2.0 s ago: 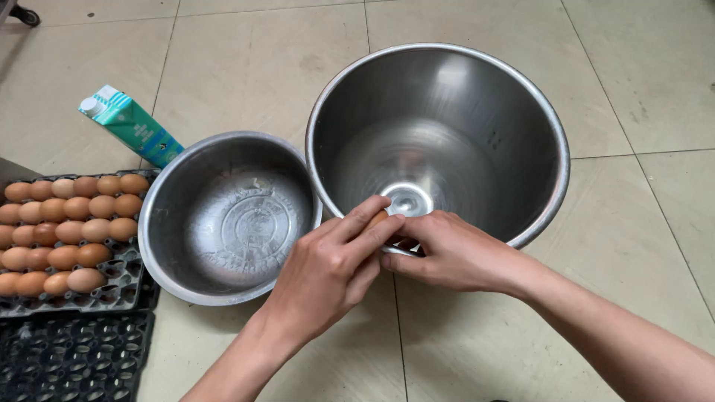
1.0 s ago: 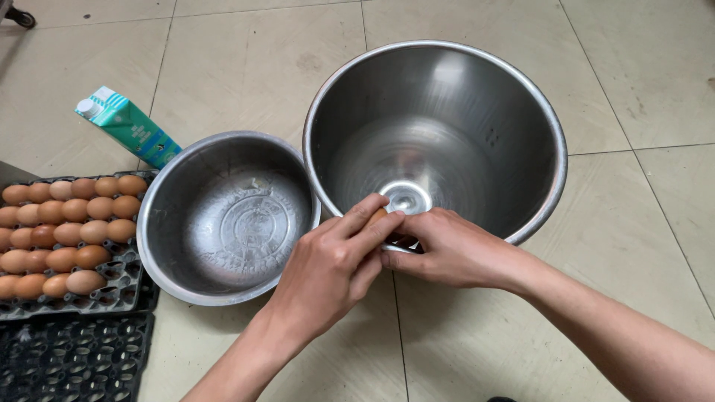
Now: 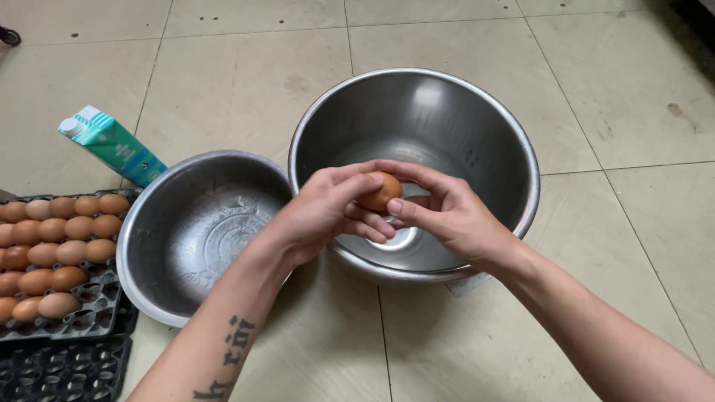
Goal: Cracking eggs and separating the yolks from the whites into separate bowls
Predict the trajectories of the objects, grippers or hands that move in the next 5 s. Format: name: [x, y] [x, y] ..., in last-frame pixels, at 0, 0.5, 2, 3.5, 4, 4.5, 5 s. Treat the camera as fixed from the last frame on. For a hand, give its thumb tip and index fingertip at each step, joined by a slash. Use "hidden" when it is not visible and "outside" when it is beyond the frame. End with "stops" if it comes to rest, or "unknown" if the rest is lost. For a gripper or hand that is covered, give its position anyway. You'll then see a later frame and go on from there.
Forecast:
brown egg: [380, 191] [389, 193] [374, 170] [374, 173] [373, 172] [375, 176] [364, 169]
eggshell half: hidden hidden [401, 182] [421, 170] [396, 184] [404, 177] [427, 170]
left hand: [384, 180]/[395, 169] [391, 200]/[387, 174] [366, 179]/[364, 155] [374, 186]/[370, 145] [376, 194]/[384, 152] [379, 196]/[380, 154] [366, 186]/[365, 145]
right hand: [388, 203]/[379, 161] [389, 210]/[387, 170] [400, 200]/[404, 161] [405, 188]/[412, 143] [390, 206]/[399, 164] [392, 196]/[398, 152] [413, 186]/[418, 146]

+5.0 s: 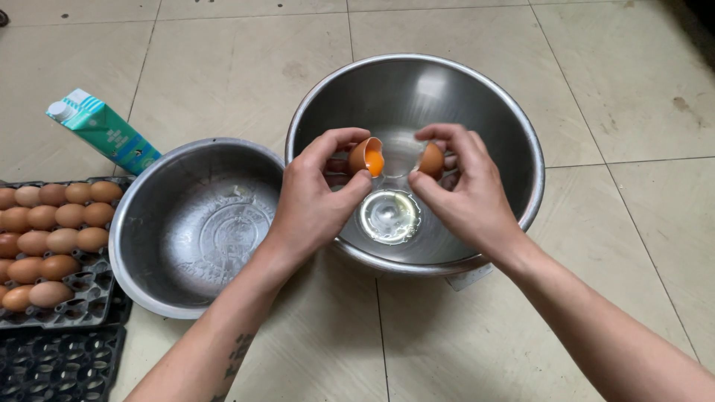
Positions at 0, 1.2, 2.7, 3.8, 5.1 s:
brown egg: [366, 157] [373, 160] [331, 136] [177, 213] [387, 176]
eggshell half: [431, 160] [432, 154] [420, 175] [416, 176] [405, 166]
left hand: [368, 174]/[367, 133] [371, 176]/[369, 134] [330, 154]/[323, 121] [195, 205]/[185, 195] [379, 220]/[397, 182]
right hand: [416, 175]/[422, 135] [412, 174]/[420, 121] [406, 194]/[394, 134] [419, 195]/[409, 159] [424, 182]/[384, 152]

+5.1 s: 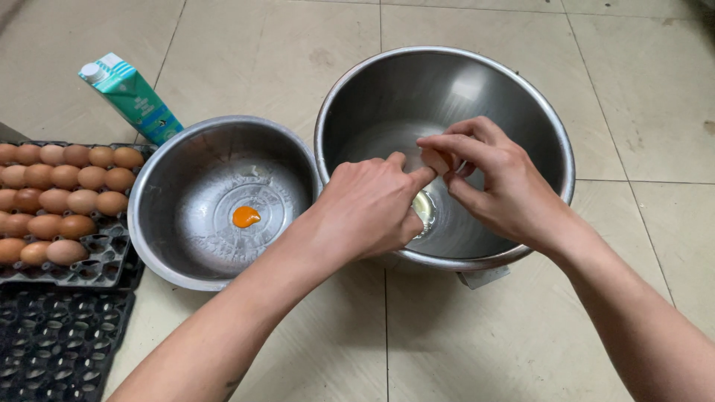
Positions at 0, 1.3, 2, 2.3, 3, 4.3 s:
brown egg: [431, 163] [63, 250] hidden hidden [102, 255] [102, 255]
brown egg: [111, 202] [111, 202] [111, 202] [113, 197] [243, 198] [408, 223]
left hand: [406, 211]/[427, 175] [87, 248]/[67, 237] [134, 204]/[118, 196] [132, 201]/[112, 190] [255, 208]/[264, 167] [385, 260]/[419, 231]
right hand: [457, 177]/[420, 142] [404, 182]/[401, 129] [417, 173]/[412, 119] [411, 174]/[405, 120] [398, 225]/[381, 196] [398, 267]/[400, 264]

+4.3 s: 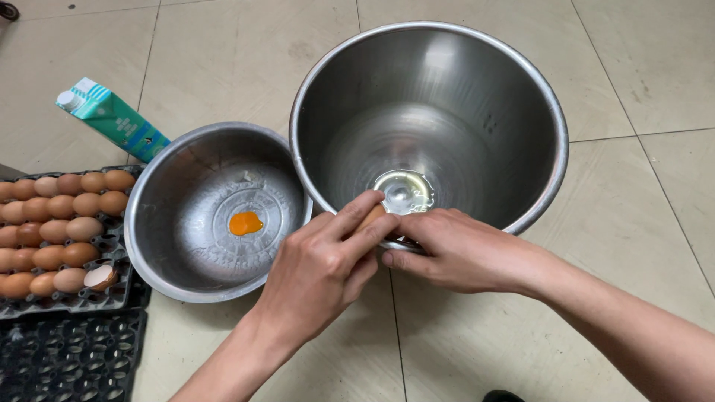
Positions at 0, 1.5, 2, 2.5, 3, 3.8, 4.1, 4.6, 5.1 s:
brown egg: [373, 216] [373, 174] [398, 161] [397, 157] [399, 150] [372, 131] [379, 135] [375, 134] [383, 119]
eggshell half: hidden hidden hidden hidden hidden [427, 144] [418, 146] [418, 147] [409, 150]
left hand: [367, 253]/[396, 220] [378, 163]/[402, 150] [394, 170]/[406, 140] [405, 166]/[396, 137] [399, 159]/[395, 134] [363, 135]/[372, 122] [374, 139]/[376, 122] [369, 143]/[373, 119] [379, 145]/[391, 100]
right hand: [382, 259]/[387, 255] [385, 192]/[367, 148] [397, 181]/[391, 142] [402, 171]/[404, 135] [412, 161]/[408, 127] [429, 156]/[420, 124] [421, 166]/[411, 123] [418, 160]/[411, 127] [411, 165]/[412, 132]

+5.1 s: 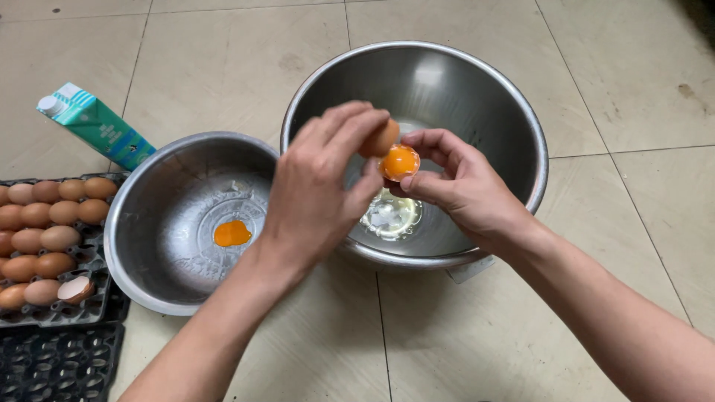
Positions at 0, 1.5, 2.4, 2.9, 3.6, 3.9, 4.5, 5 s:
brown egg: [379, 136] [373, 139] [363, 152] [349, 136] [349, 137] [277, 129] [198, 202] [293, 171]
eggshell half: [400, 164] [395, 165] [430, 143] [390, 196] [397, 180] [414, 163] [395, 174] [375, 179]
left hand: [372, 160]/[385, 117] [368, 164]/[376, 121] [361, 160]/[361, 132] [350, 144]/[339, 122] [355, 145]/[335, 124] [268, 136]/[261, 118] [211, 214]/[205, 178] [306, 194]/[291, 149]
right hand: [402, 179]/[403, 148] [394, 182]/[394, 144] [413, 158]/[414, 115] [376, 216]/[364, 149] [386, 195]/[382, 147] [402, 176]/[405, 138] [396, 186]/[386, 156] [388, 199]/[370, 156]

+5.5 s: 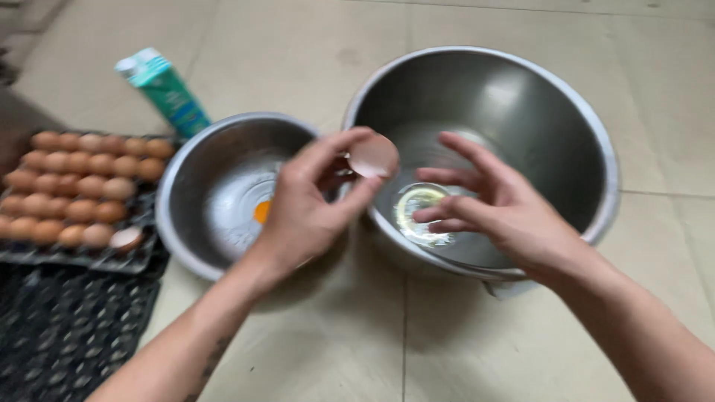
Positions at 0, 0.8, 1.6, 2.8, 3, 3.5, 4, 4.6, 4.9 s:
brown egg: [373, 156] [130, 236] hidden [135, 235] stops
brown egg: [151, 169] [151, 169] [155, 166] [360, 204] [428, 216] [428, 228] [426, 226] [426, 225] [434, 222]
left hand: [379, 180]/[369, 135] [137, 241]/[118, 227] [172, 172]/[148, 153] [367, 219]/[368, 165] [418, 252]/[447, 219] [401, 262]/[441, 234] [401, 262]/[442, 232] [399, 262]/[439, 236] [409, 255]/[450, 232]
right hand: [444, 199]/[440, 138] [451, 180]/[436, 141] [457, 189]/[443, 153] [426, 245]/[410, 218] [426, 275]/[406, 257] [422, 270]/[413, 263] [421, 269]/[413, 262] [422, 269]/[413, 262] [420, 268]/[418, 268]

